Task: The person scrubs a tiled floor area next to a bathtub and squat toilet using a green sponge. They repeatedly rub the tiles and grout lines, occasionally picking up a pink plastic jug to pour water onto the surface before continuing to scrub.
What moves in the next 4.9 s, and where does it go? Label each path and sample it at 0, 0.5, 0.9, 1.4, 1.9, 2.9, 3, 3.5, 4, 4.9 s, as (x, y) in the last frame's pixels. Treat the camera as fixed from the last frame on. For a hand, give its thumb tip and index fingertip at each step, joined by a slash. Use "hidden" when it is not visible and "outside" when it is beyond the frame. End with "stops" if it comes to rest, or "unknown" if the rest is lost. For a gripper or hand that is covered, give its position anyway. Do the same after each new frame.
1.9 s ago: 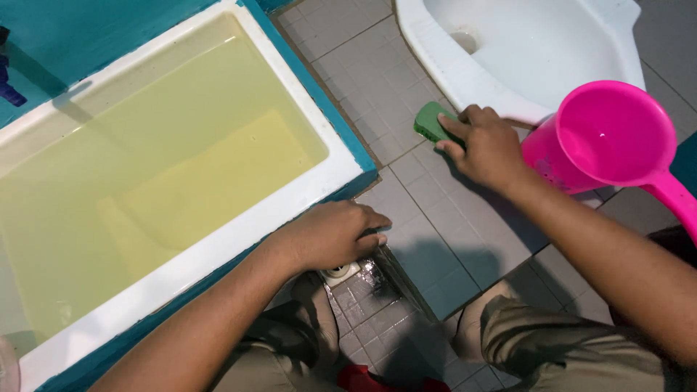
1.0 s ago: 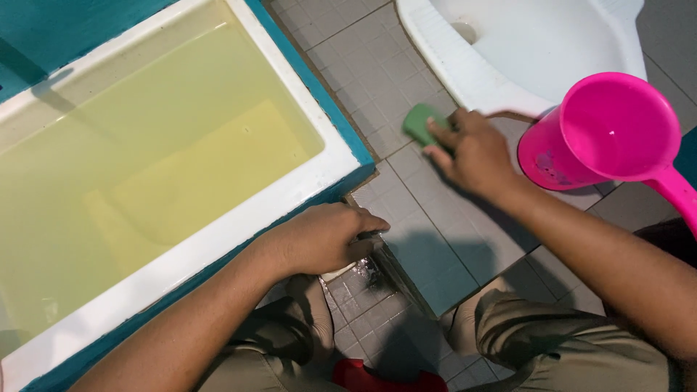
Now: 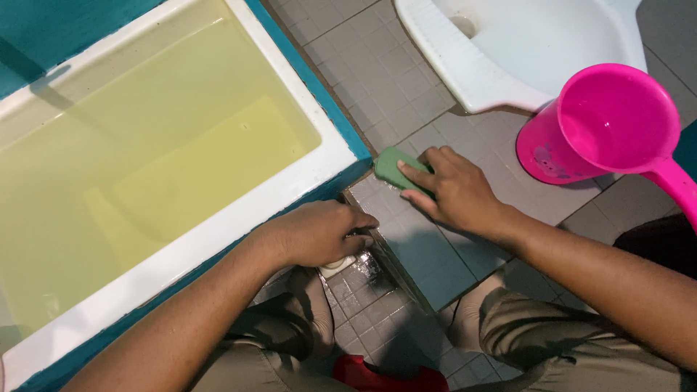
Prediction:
green scrub brush: (401, 170) (438, 106) (404, 148) (422, 105) (404, 126) (402, 126) (394, 138) (422, 96) (399, 153) (403, 150)
left hand: (367, 239)/(374, 230) (370, 239)/(373, 237) (377, 229)/(383, 223) (374, 217)/(370, 216) (382, 217)/(384, 206) (378, 203)/(372, 197) (384, 206)/(378, 201) (376, 226)/(384, 216) (377, 237)/(385, 227) (371, 237)/(380, 229)
right hand: (407, 192)/(398, 167) (440, 129)/(441, 105) (411, 169)/(405, 147) (427, 126)/(427, 105) (411, 146)/(405, 126) (411, 147)/(404, 126) (404, 159)/(393, 138) (428, 117)/(425, 97) (406, 174)/(400, 155) (411, 169)/(402, 148)

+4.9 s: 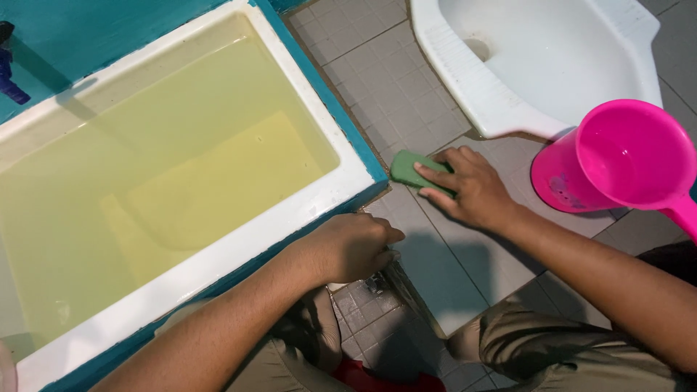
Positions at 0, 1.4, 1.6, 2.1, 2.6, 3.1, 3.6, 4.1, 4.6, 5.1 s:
green scrub brush: (416, 171) (428, 135) (406, 169) (433, 121) (406, 171) (433, 130) (421, 146) (412, 163) (449, 127) (412, 173)
left hand: (383, 258)/(392, 249) (382, 259)/(389, 251) (383, 259)/(388, 252) (382, 259)/(387, 251) (381, 260)/(386, 251) (375, 262)/(379, 254) stops
right hand: (423, 189)/(415, 169) (435, 158)/(424, 128) (420, 196)/(403, 167) (445, 145)/(434, 115) (422, 202)/(404, 171) (446, 157)/(435, 125) (439, 177)/(421, 143) (429, 192)/(410, 161) (462, 155)/(451, 121) (430, 204)/(412, 172)

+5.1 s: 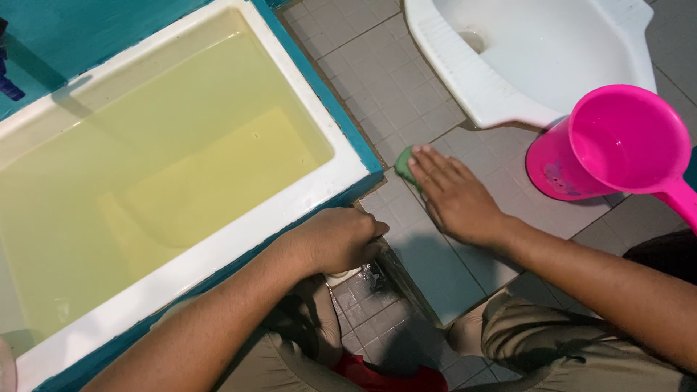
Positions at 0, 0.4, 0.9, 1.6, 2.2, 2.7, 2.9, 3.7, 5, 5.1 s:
green scrub brush: (409, 166) (439, 117) (397, 176) (409, 150) (439, 108) (404, 157) (435, 107) (420, 123) (392, 158) (395, 156)
right hand: (428, 196)/(409, 164) (454, 143)/(442, 110) (415, 204)/(395, 175) (425, 178)/(408, 147) (452, 133)/(441, 100) (424, 186)/(404, 157) (448, 136)/(437, 102) (435, 152)/(420, 118) (409, 189)/(390, 157) (412, 185)/(392, 153)

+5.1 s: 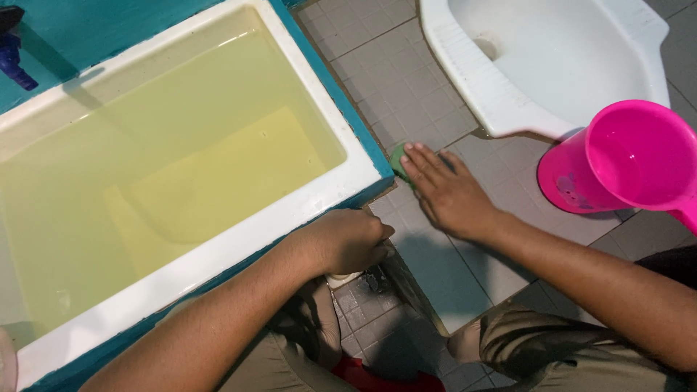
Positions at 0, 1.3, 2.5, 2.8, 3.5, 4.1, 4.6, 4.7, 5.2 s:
green scrub brush: (404, 162) (445, 113) (405, 169) (453, 123) (417, 161) (419, 166) (452, 120) (457, 116) (411, 166)
left hand: (379, 251)/(376, 248) (384, 244)/(374, 240) (393, 239)/(388, 233) (392, 235)/(392, 224) (391, 236)/(394, 222) (389, 236)/(392, 222) (391, 234)/(391, 224) stops
right hand: (419, 192)/(401, 159) (455, 143)/(449, 105) (421, 200)/(403, 167) (465, 154)/(457, 117) (434, 193)/(416, 159) (433, 197)/(418, 163) (465, 149)/(456, 113) (469, 144)/(460, 109) (430, 198)/(410, 164)

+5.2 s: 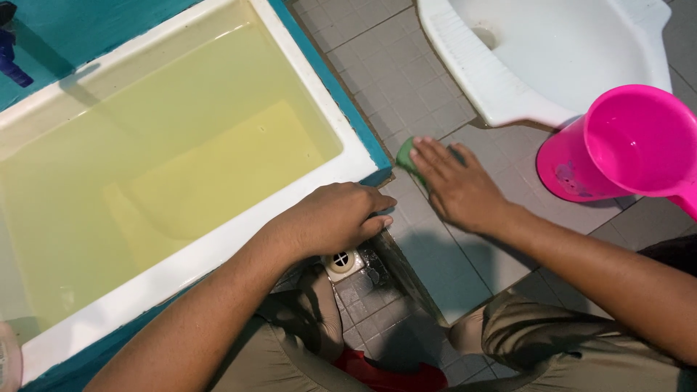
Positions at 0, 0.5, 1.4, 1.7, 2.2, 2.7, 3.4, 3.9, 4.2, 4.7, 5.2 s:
green scrub brush: (411, 157) (449, 105) (458, 106) (406, 169) (461, 109) (454, 180) (442, 134) (455, 125) (446, 138) (455, 119) (404, 170)
left hand: (389, 221)/(387, 214) (382, 225)/(380, 217) (383, 230)/(373, 231) (386, 229)/(377, 228) (382, 231)/(373, 230) (387, 230)/(366, 235) (382, 231)/(373, 234) (387, 230)/(376, 231) (381, 231)/(369, 234) (384, 233)/(372, 235) (387, 229)/(375, 231)
right hand: (431, 189)/(410, 155) (460, 136)/(453, 95) (467, 139)/(459, 101) (423, 200)/(405, 167) (473, 139)/(465, 101) (492, 237)/(454, 173) (442, 172)/(445, 124) (446, 171)/(458, 117) (435, 193)/(449, 132) (445, 163)/(458, 111) (407, 216)/(404, 166)

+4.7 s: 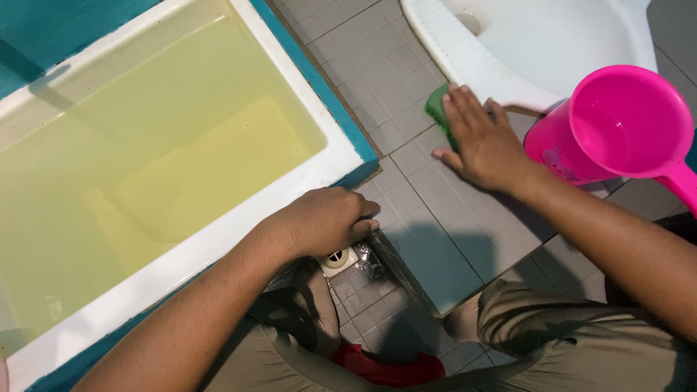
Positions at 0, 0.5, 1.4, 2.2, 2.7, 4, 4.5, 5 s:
green scrub brush: (441, 109) (392, 163) (396, 151) (400, 146) (425, 119) (439, 111) (392, 168) (450, 100)
right hand: (433, 155)/(444, 101) (397, 210)/(392, 159) (398, 196)/(395, 146) (401, 190)/(398, 141) (413, 168)/(424, 112) (430, 153)/(442, 100) (392, 222)/(394, 166) (437, 138)/(456, 88)

